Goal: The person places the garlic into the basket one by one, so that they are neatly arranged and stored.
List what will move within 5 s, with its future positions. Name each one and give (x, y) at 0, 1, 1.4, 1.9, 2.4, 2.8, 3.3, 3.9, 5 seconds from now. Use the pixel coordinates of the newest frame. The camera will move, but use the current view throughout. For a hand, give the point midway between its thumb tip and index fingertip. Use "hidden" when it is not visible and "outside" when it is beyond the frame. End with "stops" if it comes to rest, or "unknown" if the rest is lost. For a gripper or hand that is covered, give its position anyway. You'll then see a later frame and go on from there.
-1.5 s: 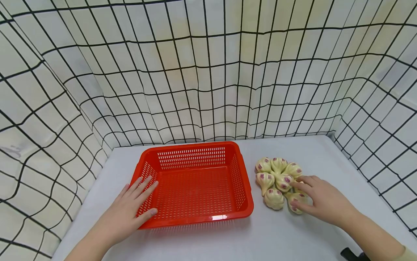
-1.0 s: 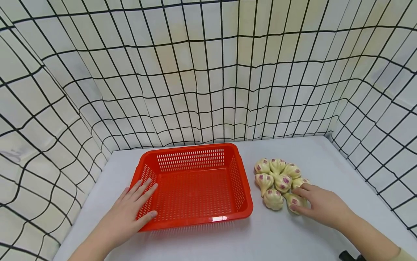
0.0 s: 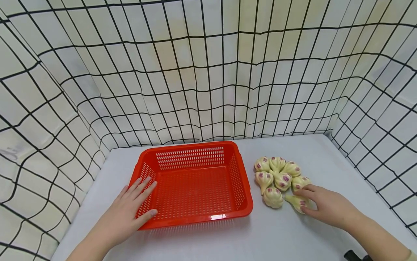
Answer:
garlic bulb: (299, 204) (303, 203) (301, 202) (297, 203) (295, 201) (295, 201) (295, 200) (295, 200) (291, 188)
right hand: (287, 201) (292, 200) (293, 198) (291, 201) (290, 202) (291, 201) (290, 193) (283, 190) (284, 180)

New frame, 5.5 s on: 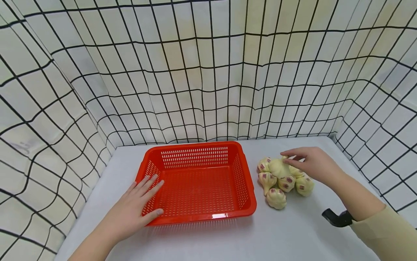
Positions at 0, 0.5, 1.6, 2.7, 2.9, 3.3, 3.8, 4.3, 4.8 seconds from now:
garlic bulb: (280, 168) (250, 154) (224, 164) (224, 168) stops
right hand: (273, 159) (244, 146) (215, 156) (215, 160) (214, 157) (218, 153) (237, 160) (262, 175) (280, 180)

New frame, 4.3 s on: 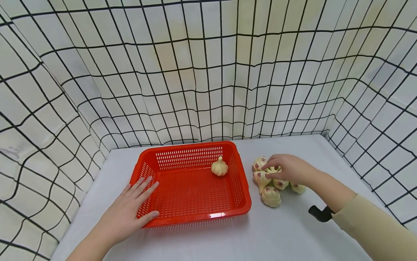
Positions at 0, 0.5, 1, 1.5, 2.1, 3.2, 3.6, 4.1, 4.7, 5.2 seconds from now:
garlic bulb: (298, 187) (298, 187) (298, 183) (298, 183) (304, 185) (307, 185) (303, 184) (302, 185) stops
right hand: (256, 174) (274, 179) (285, 179) (283, 181) (291, 185) (296, 185) (293, 183) (294, 184) (293, 182) (290, 180)

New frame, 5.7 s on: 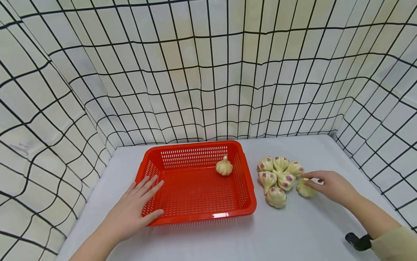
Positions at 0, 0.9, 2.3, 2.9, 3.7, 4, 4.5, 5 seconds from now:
garlic bulb: (306, 188) (300, 169) (228, 173) (226, 182) stops
right hand: (294, 180) (289, 161) (220, 166) (219, 175) (219, 171) (224, 169) (243, 173) (262, 185)

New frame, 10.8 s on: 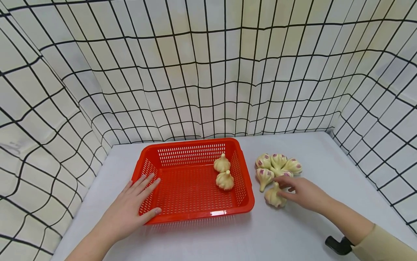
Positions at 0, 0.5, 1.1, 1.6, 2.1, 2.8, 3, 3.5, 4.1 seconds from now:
garlic bulb: (275, 197) (275, 197) (274, 177) (260, 167) (237, 174) (228, 196) stops
right hand: (265, 188) (265, 187) (266, 169) (253, 159) (228, 167) (217, 189) (218, 191) (219, 192) (224, 180)

